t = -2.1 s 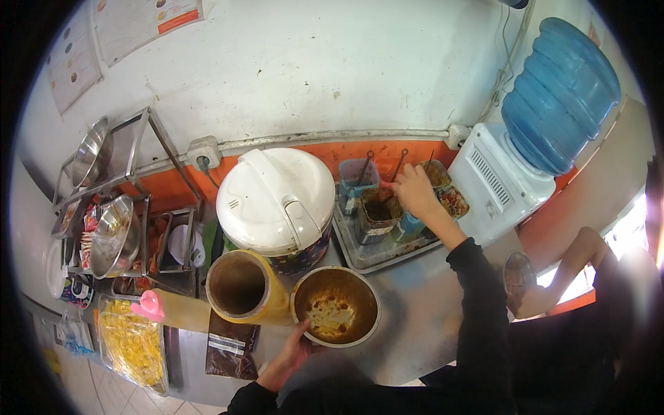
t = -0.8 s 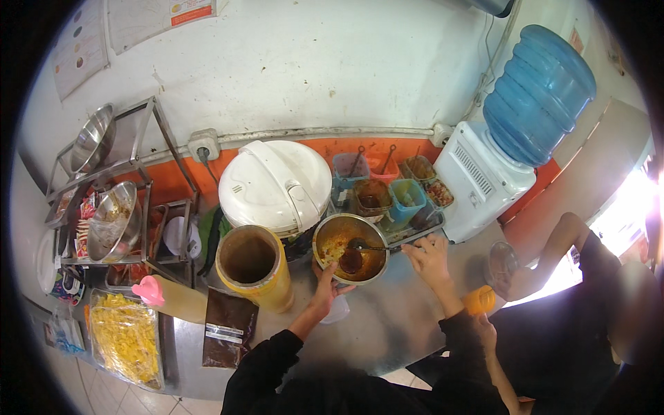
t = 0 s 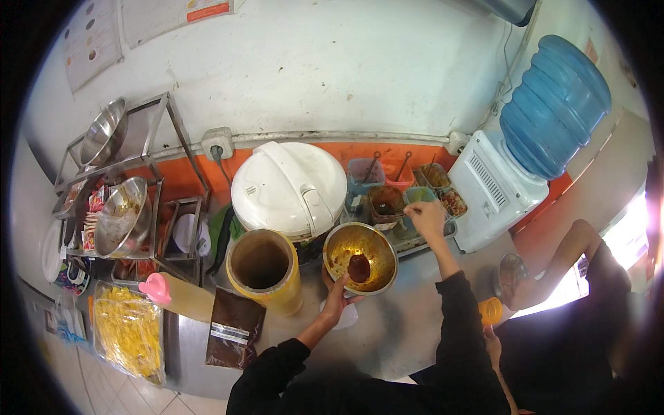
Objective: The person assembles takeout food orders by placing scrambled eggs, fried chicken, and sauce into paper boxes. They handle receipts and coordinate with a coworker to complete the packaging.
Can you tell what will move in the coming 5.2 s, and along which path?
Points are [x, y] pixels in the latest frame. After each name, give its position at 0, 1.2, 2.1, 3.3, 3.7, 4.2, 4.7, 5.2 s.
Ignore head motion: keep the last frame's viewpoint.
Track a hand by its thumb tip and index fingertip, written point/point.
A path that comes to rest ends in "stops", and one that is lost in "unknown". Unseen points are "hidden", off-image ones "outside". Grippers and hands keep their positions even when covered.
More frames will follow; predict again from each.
steel mixing bowl: [360, 258] [364, 252] [364, 251] [363, 256] [362, 250] [358, 252] [366, 350] outside
small sauce ladle: [397, 211] [406, 205] [413, 222] [410, 211] [401, 254] [418, 221] hidden hidden
left hand: [343, 273]/[344, 267] [350, 267]/[336, 256] [349, 266]/[337, 255] [348, 270]/[343, 261] [349, 266]/[341, 255] [345, 276]/[329, 259] [331, 381]/[346, 364] outside
right hand: [406, 212]/[409, 211] [423, 210]/[424, 209] [429, 237]/[431, 232] [423, 218]/[425, 218] [429, 247]/[429, 244] [440, 232]/[441, 229] [445, 361]/[438, 343] unknown

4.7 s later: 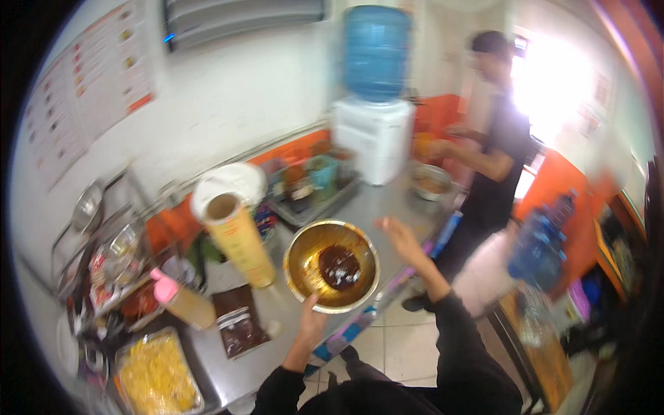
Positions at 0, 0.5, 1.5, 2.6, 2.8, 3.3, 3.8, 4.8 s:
steel mixing bowl: [331, 266] [559, 395] hidden hidden hidden hidden hidden hidden
left hand: [315, 293]/[323, 283] [517, 388]/[517, 381] unknown
right hand: [381, 227]/[373, 226] [544, 410]/[540, 408] unknown

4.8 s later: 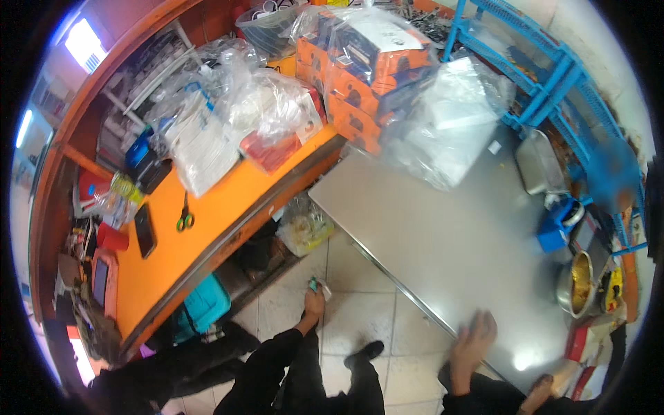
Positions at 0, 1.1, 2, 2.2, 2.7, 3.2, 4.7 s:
crumpled white and teal wrappers: [319, 287] [299, 246] hidden hidden hidden hidden hidden
left hand: [323, 283]/[318, 280] [305, 263]/[303, 251] [375, 312]/[377, 305] [459, 295]/[464, 287] [473, 283]/[482, 271] [473, 285]/[480, 272] unknown
right hand: [459, 330]/[476, 314] [465, 340]/[482, 327] [486, 335]/[487, 332] [512, 343]/[511, 344] [514, 345]/[515, 347] stops

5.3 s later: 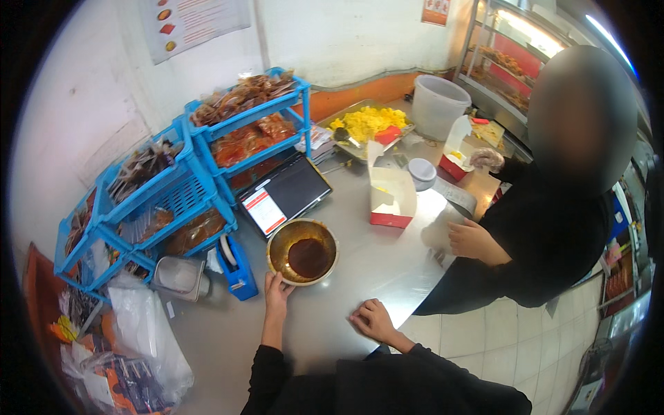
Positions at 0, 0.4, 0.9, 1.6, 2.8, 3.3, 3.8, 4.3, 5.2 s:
steel mixing bowl: [302, 252] [364, 252] [439, 166] [428, 164] stops
paper receipt: [454, 194] [454, 194] [454, 194] [454, 194] [432, 224] [432, 227] [433, 225] stops
left hand: [279, 273]/[282, 270] [332, 282]/[335, 271] [404, 225]/[403, 215] [387, 245]/[387, 229] [382, 243]/[381, 224] [382, 243]/[382, 224] [384, 240]/[384, 223] stops
right hand: [354, 316]/[356, 313] [414, 268]/[407, 270] [456, 194]/[453, 193] [419, 202]/[417, 199] [434, 236]/[439, 234] [438, 245]/[436, 233] [439, 243]/[437, 234] [439, 237]/[438, 233] [437, 236]/[437, 233]

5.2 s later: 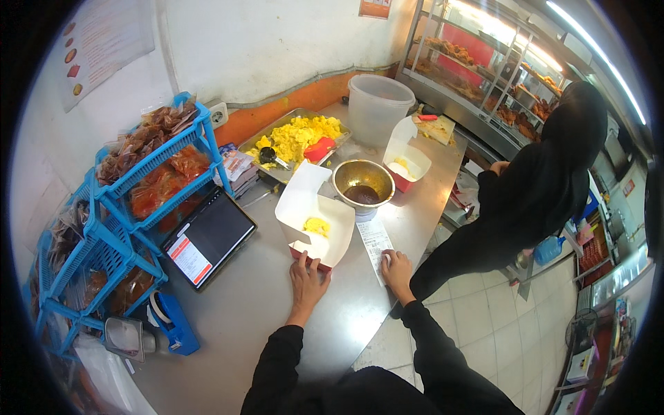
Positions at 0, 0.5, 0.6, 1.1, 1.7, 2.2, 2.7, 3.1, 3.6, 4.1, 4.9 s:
paper receipt: [376, 244] [375, 245] [375, 245] [376, 246] [377, 245] [376, 244] [379, 239] hidden hidden hidden [388, 254]
red sauce sachet: hidden hidden hidden hidden hidden hidden hidden hidden hidden [46, 259] [180, 339]
left hand: [328, 273]/[317, 259] [327, 273]/[317, 258] [327, 273]/[317, 258] [329, 272]/[319, 257] [316, 271]/[305, 259] [102, 214]/[90, 203] unknown
right hand: [385, 258]/[385, 255] [384, 258]/[385, 254] [384, 258]/[385, 254] [386, 257]/[387, 253] [386, 258]/[387, 254] [386, 259]/[386, 255] [395, 260]/[396, 252] [397, 266]/[403, 243] [405, 254]/[408, 250] [411, 254]/[413, 249] [222, 354]/[196, 302]

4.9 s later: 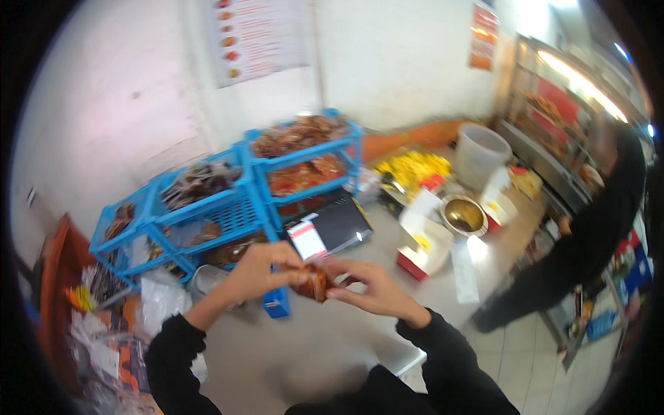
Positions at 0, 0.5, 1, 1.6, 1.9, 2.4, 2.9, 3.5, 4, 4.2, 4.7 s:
red sauce sachet: [308, 284] [342, 349] [352, 353] [427, 261] [429, 263] stops
red sauce sachet: [315, 280] [341, 280] [280, 342] [340, 324] [370, 321] [387, 314] [394, 312] [424, 318] [490, 232] [490, 229] [489, 224]
left hand: [298, 277]/[297, 269] [331, 275]/[334, 274] [269, 347]/[278, 336] [338, 331]/[330, 321] [367, 322]/[358, 313] [384, 313]/[378, 308] [391, 307]/[389, 304] [423, 314]/[423, 310] [404, 291]/[393, 285] [409, 281]/[388, 277] [401, 281]/[383, 274]
right hand: [342, 301]/[336, 259] [383, 333]/[383, 311] [349, 358]/[345, 353] [423, 265]/[421, 262] [428, 266]/[422, 262] [437, 257]/[430, 247] [441, 261]/[439, 251] [428, 312]/[426, 317] [496, 232]/[495, 230] [500, 214]/[500, 214] [494, 228]/[497, 233]

